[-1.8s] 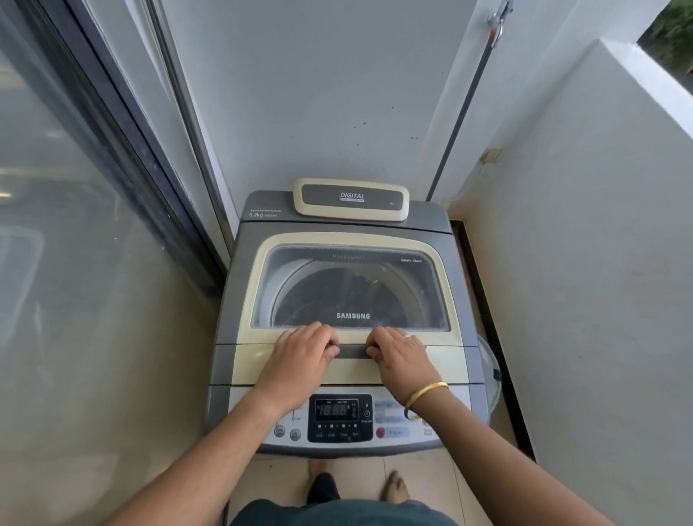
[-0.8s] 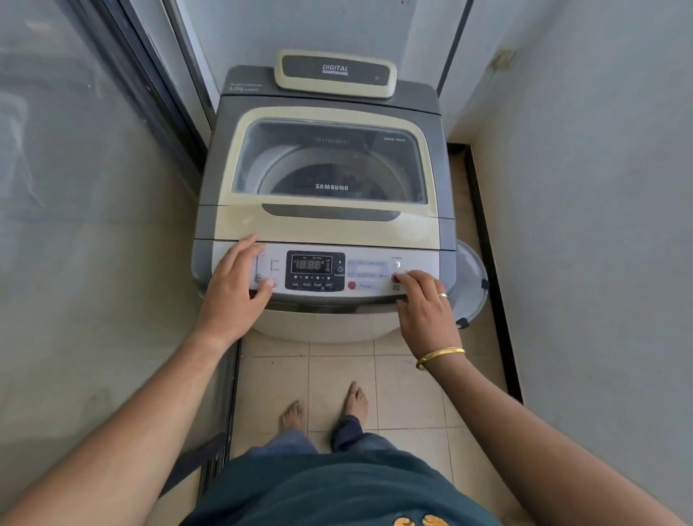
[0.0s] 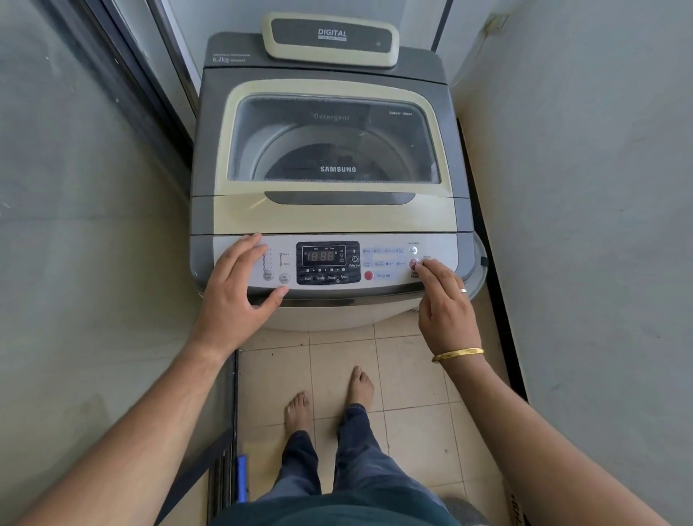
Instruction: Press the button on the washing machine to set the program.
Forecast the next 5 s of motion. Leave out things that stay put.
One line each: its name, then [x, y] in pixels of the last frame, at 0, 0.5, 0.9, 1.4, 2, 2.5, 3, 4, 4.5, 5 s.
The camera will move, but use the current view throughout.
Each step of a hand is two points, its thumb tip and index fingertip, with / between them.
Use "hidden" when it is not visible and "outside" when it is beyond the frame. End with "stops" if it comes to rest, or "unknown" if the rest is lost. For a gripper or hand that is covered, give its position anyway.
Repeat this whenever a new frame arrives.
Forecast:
left hand: [281, 284]/[262, 245] [282, 286]/[262, 245] [283, 285]/[263, 246] [284, 285]/[263, 247] [284, 284]/[263, 247] [281, 289]/[256, 261] [281, 288]/[265, 270] [281, 287]/[261, 270] [280, 285]/[256, 270] [279, 284]/[264, 277]
right hand: [432, 291]/[423, 265] [431, 293]/[423, 264] [433, 294]/[427, 265] [437, 293]/[430, 265] [438, 291]/[437, 264] [417, 294]/[419, 266] [414, 300]/[406, 272] [393, 305]/[381, 275] [393, 301]/[382, 275] [398, 303]/[384, 274]

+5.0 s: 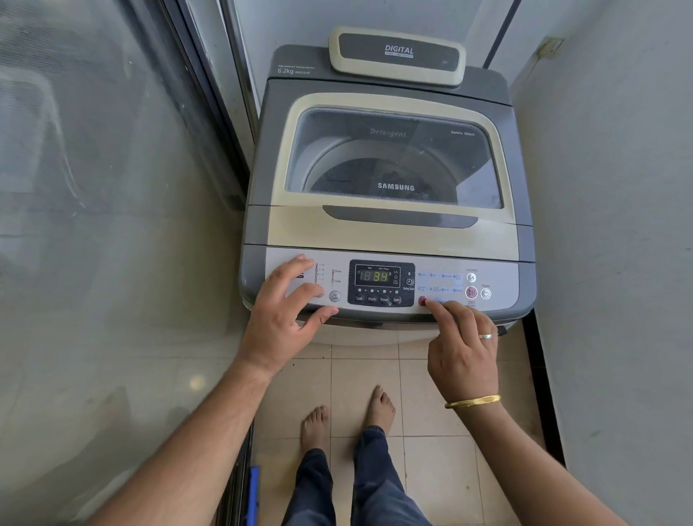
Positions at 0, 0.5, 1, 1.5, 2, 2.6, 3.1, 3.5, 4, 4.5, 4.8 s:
left hand: [330, 302]/[313, 293] [329, 302]/[311, 295] [330, 303]/[312, 294] [330, 305]/[314, 297] [329, 303]/[332, 295] [330, 304]/[331, 296] [331, 305]/[332, 296] [332, 306]/[327, 292] [333, 307]/[315, 285] stops
right hand: [452, 333]/[438, 300] [452, 331]/[439, 301] [452, 333]/[438, 301] [451, 333]/[438, 301] [455, 335]/[439, 301] [465, 339]/[456, 306] [477, 335]/[483, 294] [484, 329]/[483, 295] [487, 325]/[483, 295] [480, 330]/[481, 295] [481, 333]/[482, 295]

